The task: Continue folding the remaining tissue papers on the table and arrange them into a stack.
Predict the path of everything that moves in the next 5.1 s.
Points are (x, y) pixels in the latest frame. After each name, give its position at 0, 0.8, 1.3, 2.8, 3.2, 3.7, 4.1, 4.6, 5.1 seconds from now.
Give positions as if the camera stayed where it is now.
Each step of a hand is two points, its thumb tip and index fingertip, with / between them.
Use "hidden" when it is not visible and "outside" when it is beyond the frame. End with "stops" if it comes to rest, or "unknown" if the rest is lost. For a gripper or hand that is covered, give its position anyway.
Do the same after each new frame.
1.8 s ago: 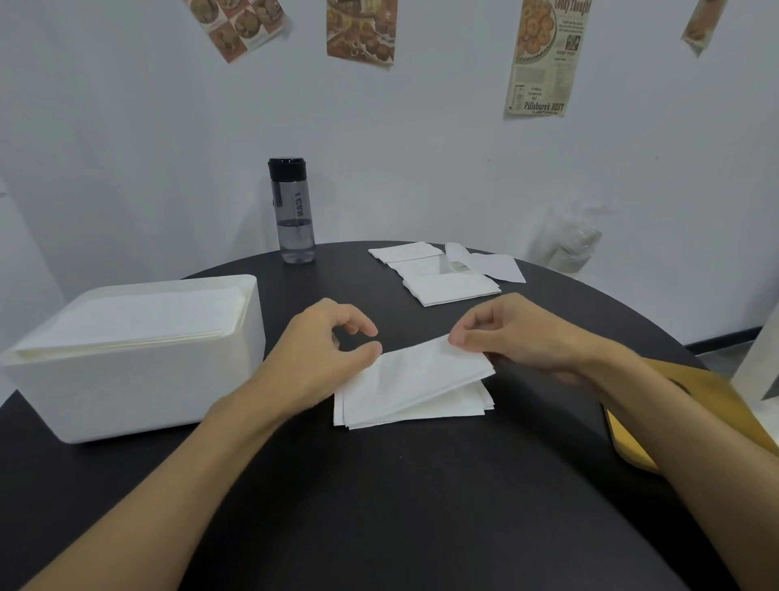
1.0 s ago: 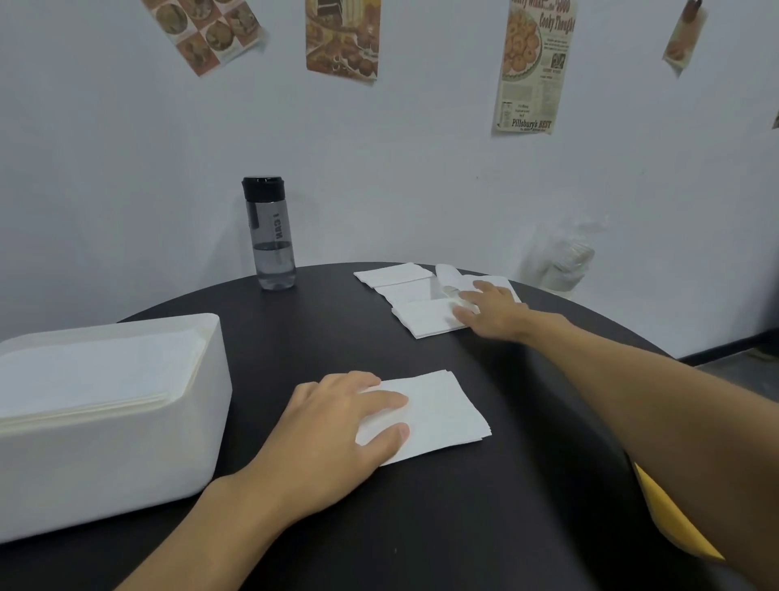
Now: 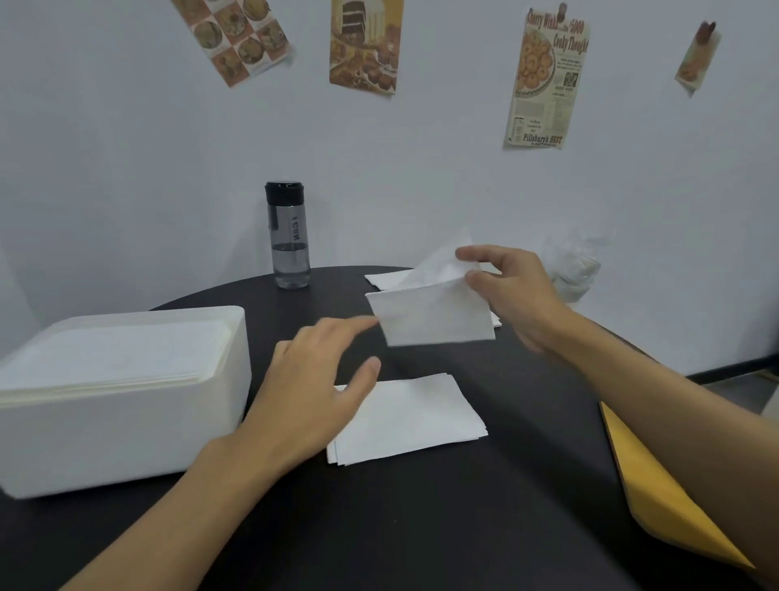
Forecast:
white tissue paper: (432, 302) (400, 365) (409, 402) (410, 422) stops
white tissue paper: (440, 319) (440, 319) (440, 319) (440, 319) (427, 322) (427, 290) (418, 335) (395, 330) (379, 390)
left hand: (381, 355)/(382, 316) (353, 337)/(361, 342) (354, 363)/(357, 341) (388, 400)/(395, 376) (388, 400)/(394, 379) (383, 398)/(391, 376) (392, 350)/(370, 304) (348, 327)/(354, 351) (330, 317)/(307, 307)
right hand: (470, 274)/(455, 251) (456, 332)/(452, 331) (447, 356)/(445, 341) (414, 312)/(406, 310) (409, 310)/(408, 317) (430, 254)/(423, 263) (405, 267)/(399, 276) (440, 336)/(460, 293) (447, 352)/(438, 330)

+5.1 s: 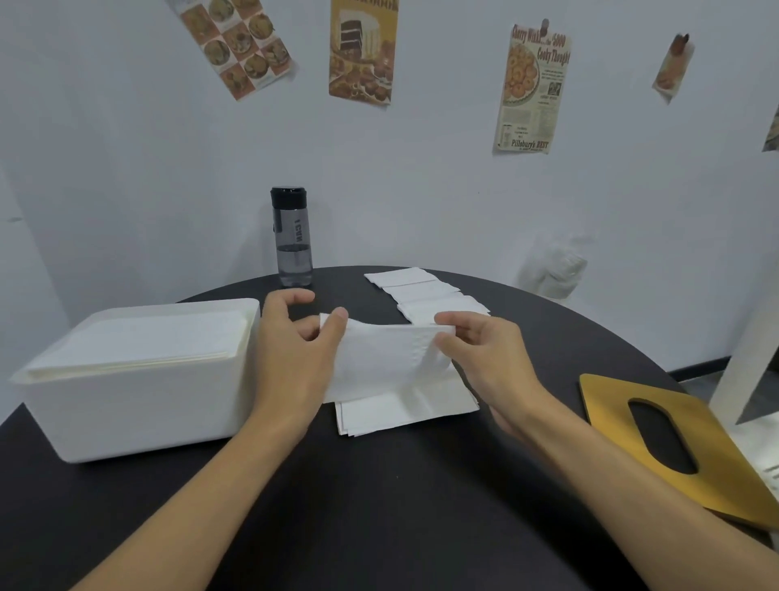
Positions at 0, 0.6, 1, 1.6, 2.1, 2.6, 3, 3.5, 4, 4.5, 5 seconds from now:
white tissue paper: (383, 357) (402, 351) (409, 398) (404, 393) stops
white tissue paper: (443, 308) (443, 308) (443, 308) (443, 308) (411, 309) (417, 279) (426, 282) (419, 315) (383, 331) (381, 332) (399, 337)
left hand: (338, 304)/(317, 296) (348, 302)/(344, 308) (375, 379)/(376, 377) (394, 391)/(398, 374) (394, 389)/(400, 372) (393, 391)/(399, 373) (384, 354)/(382, 319) (377, 340)/(382, 344) (359, 314)/(361, 322) (353, 302)/(352, 309) (344, 299)/(312, 272)
right hand: (441, 336)/(433, 316) (458, 314)/(457, 317) (445, 350)/(443, 350) (413, 321)/(427, 319) (435, 318)/(445, 324) (444, 260)/(444, 266) (446, 235)/(439, 240) (417, 263)/(409, 267) (425, 336)/(421, 340) (434, 333)/(432, 343) (447, 315)/(456, 286)

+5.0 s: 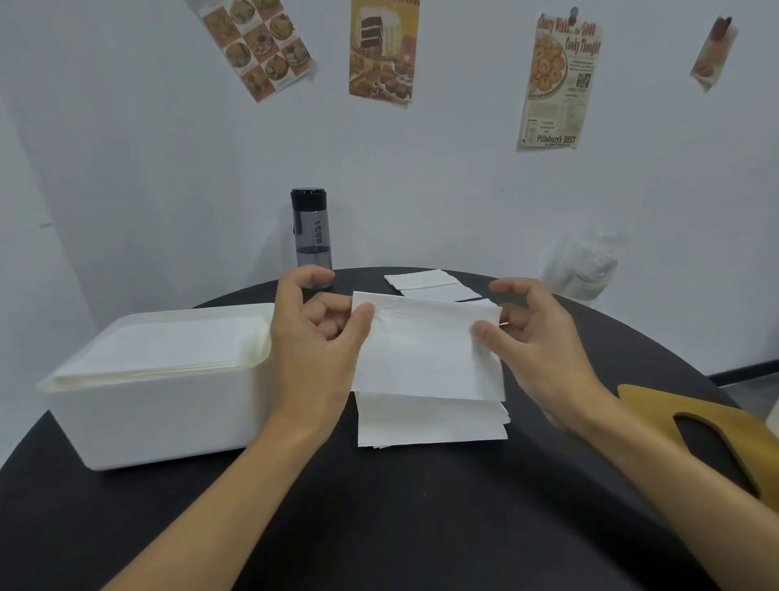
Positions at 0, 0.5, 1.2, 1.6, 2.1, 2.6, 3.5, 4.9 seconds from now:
white tissue paper: (428, 347) (432, 405) (439, 405) stops
white tissue paper: (451, 314) (451, 314) (451, 314) (451, 314) (435, 315) (433, 314) (446, 305) (433, 348)
left hand: (368, 305)/(335, 278) (380, 373)/(391, 352) (426, 403)/(428, 388) (426, 403)/(428, 388) (425, 403)/(429, 388) (425, 404)/(428, 386) (422, 401)/(427, 384) (381, 317)/(394, 305)
right hand: (476, 322)/(487, 291) (462, 386)/(460, 354) (436, 328)/(442, 324) (442, 326)/(445, 331) (452, 327)/(466, 335) (461, 323)/(466, 329) (471, 283)/(474, 287) (464, 326)/(466, 306)

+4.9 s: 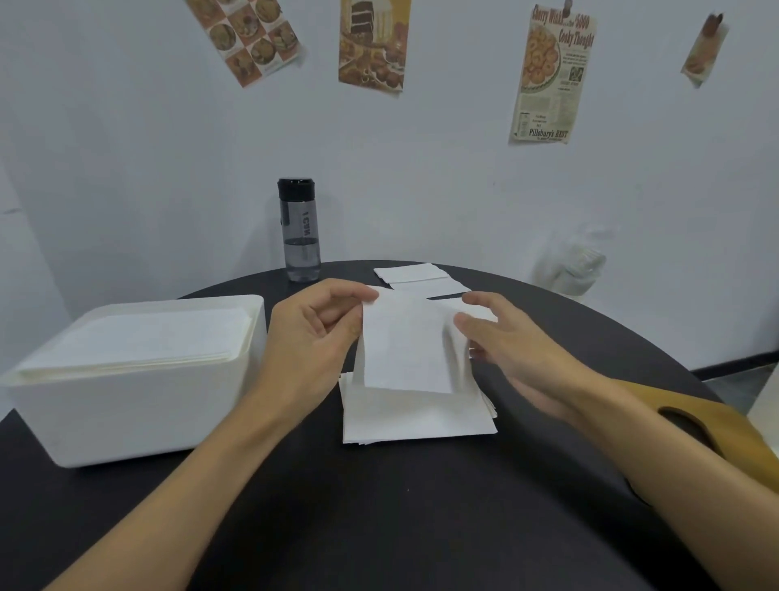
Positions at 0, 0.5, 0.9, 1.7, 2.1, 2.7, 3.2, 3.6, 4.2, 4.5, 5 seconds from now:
white tissue paper: (411, 341) (428, 363) (417, 407) (432, 413) (432, 413) (432, 413) (432, 413) (432, 413) hidden hidden hidden
white tissue paper: hidden hidden (484, 336) (469, 338) (475, 315) (454, 322) (419, 344) (410, 347) (437, 410) stops
white tissue paper: hidden hidden hidden hidden hidden hidden (491, 341) (491, 341) (491, 341) (474, 336) (464, 340)
left hand: (366, 310)/(379, 298) (368, 329)/(374, 317) (372, 380)/(377, 374) (403, 408)/(408, 392) (401, 403)/(408, 391) (397, 336)/(389, 310) (385, 321)/(381, 332) (368, 304)/(353, 306) (398, 379)/(392, 356) (413, 406)/(414, 388) (412, 407)/(415, 392)
right hand: (452, 320)/(454, 299) (454, 338)/(468, 307) (439, 383)/(449, 356) (520, 340)/(508, 332) (519, 303)/(504, 296) (497, 274)/(488, 264) (487, 287)/(483, 294) (440, 329)/(438, 336) (473, 351)/(476, 334) (513, 349)/(527, 355) (503, 362)/(497, 368)

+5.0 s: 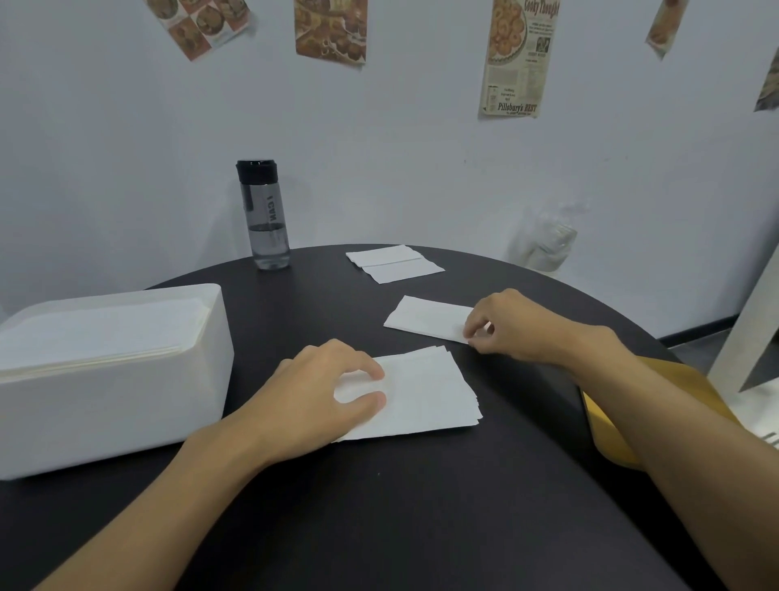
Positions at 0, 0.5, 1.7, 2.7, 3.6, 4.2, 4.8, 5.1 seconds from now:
white tissue paper: (435, 319) (434, 303) (358, 307) (380, 360) (389, 412) stops
white tissue paper: hidden hidden hidden hidden (409, 351) (439, 285) (410, 304) (389, 319)
left hand: (382, 390)/(386, 375) (382, 388)/(386, 373) (300, 263)/(305, 263) (334, 335)/(339, 314) (367, 404)/(372, 385) (366, 346)/(364, 296) (350, 309)/(350, 288) (332, 295)/(332, 287)
right hand: (475, 340)/(470, 345) (486, 300)/(489, 303) (424, 291)/(404, 269) (429, 330)/(420, 332) (454, 350)/(440, 352) (477, 256)/(470, 282) (459, 262)/(455, 283) (438, 283)/(443, 252)

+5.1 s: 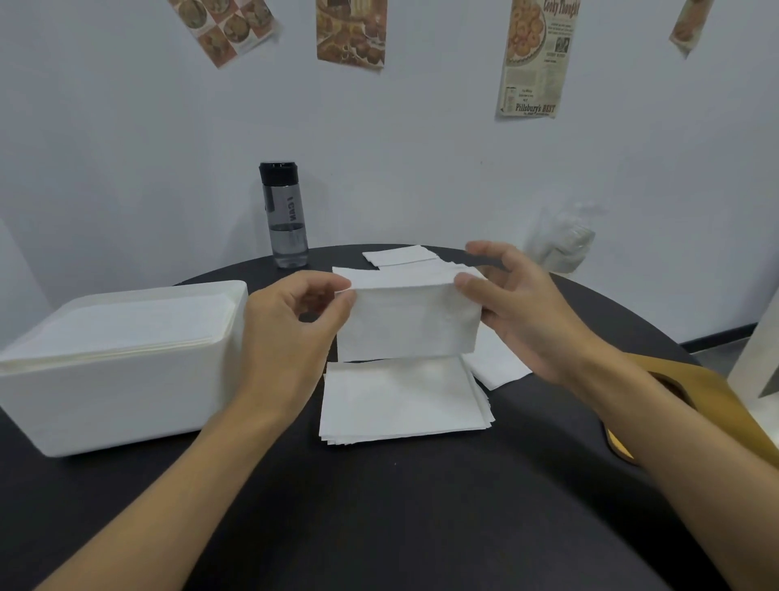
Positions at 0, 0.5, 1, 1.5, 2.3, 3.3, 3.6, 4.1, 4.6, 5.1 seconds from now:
white tissue paper: (408, 314) (405, 324) (397, 390) (417, 398) (417, 398) hidden hidden hidden hidden hidden
white tissue paper: (497, 359) (497, 359) (497, 359) (477, 347) (466, 308) (407, 399) stops
overlapping white tissue papers: (403, 257) (403, 257) (403, 257) (403, 257) (403, 257) (403, 257) (403, 257) (395, 260) (398, 255) (391, 273)
left hand: (352, 292)/(352, 285) (347, 285)/(340, 276) (367, 353)/(365, 319) (412, 400)/(410, 382) (397, 357)/(397, 339) (387, 383)/(390, 369) (380, 387)/(382, 373) stops
right hand: (454, 282)/(460, 251) (453, 293)/(451, 297) (427, 375)/(425, 345) (487, 363)/(493, 334) (491, 294)/(493, 295) (438, 305)/(434, 310) (412, 287)/(413, 275) (404, 281)/(418, 292) (406, 279)/(414, 299) (415, 298)/(425, 320)

